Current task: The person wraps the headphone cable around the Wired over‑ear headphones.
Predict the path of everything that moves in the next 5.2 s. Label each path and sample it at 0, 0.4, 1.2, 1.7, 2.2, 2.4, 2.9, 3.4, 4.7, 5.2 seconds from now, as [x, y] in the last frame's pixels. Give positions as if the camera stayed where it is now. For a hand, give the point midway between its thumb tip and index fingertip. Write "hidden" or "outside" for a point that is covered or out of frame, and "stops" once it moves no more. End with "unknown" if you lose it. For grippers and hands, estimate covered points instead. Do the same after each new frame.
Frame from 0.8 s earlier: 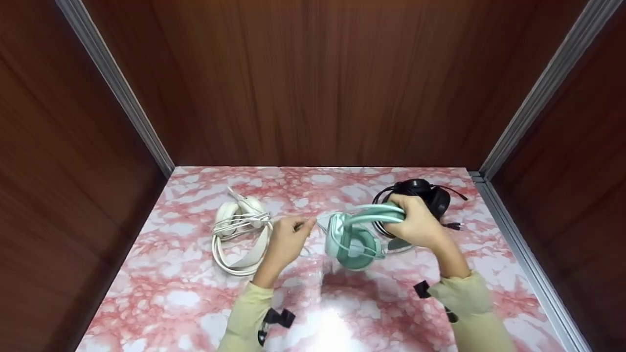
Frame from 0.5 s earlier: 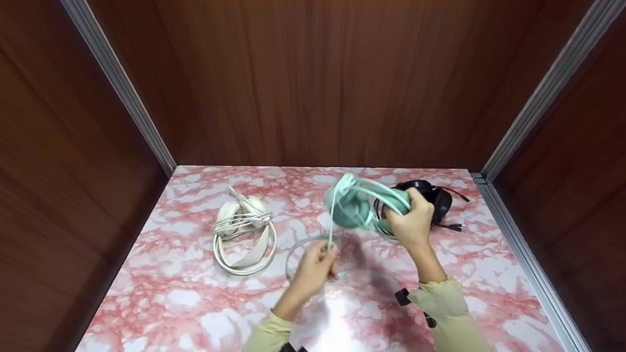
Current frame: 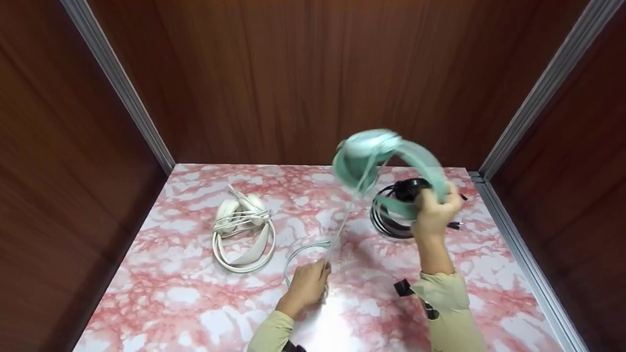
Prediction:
mint green wired headphones: [386, 174] [418, 158] [454, 156] [440, 164] [449, 244] [416, 285] [377, 213] [380, 177] [402, 215] [361, 268]
left hand: [336, 267] [324, 268] [289, 263] [296, 269] [284, 225] [282, 198] [308, 214] [330, 263] [314, 252] [290, 224]
right hand: [434, 188] [473, 181] [503, 189] [493, 192] unknown

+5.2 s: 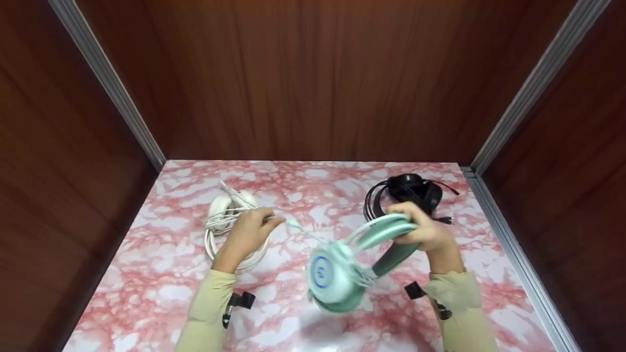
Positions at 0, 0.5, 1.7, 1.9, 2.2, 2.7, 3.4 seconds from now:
mint green wired headphones: [354, 264] [338, 209] [327, 223] [326, 224] [324, 224] [323, 213] [311, 199]
left hand: [283, 221] [310, 236] [323, 256] [319, 245] [313, 238] [311, 222] [308, 204]
right hand: [396, 229] [376, 209] [377, 234] [376, 239] [376, 240] [381, 223] [362, 248]

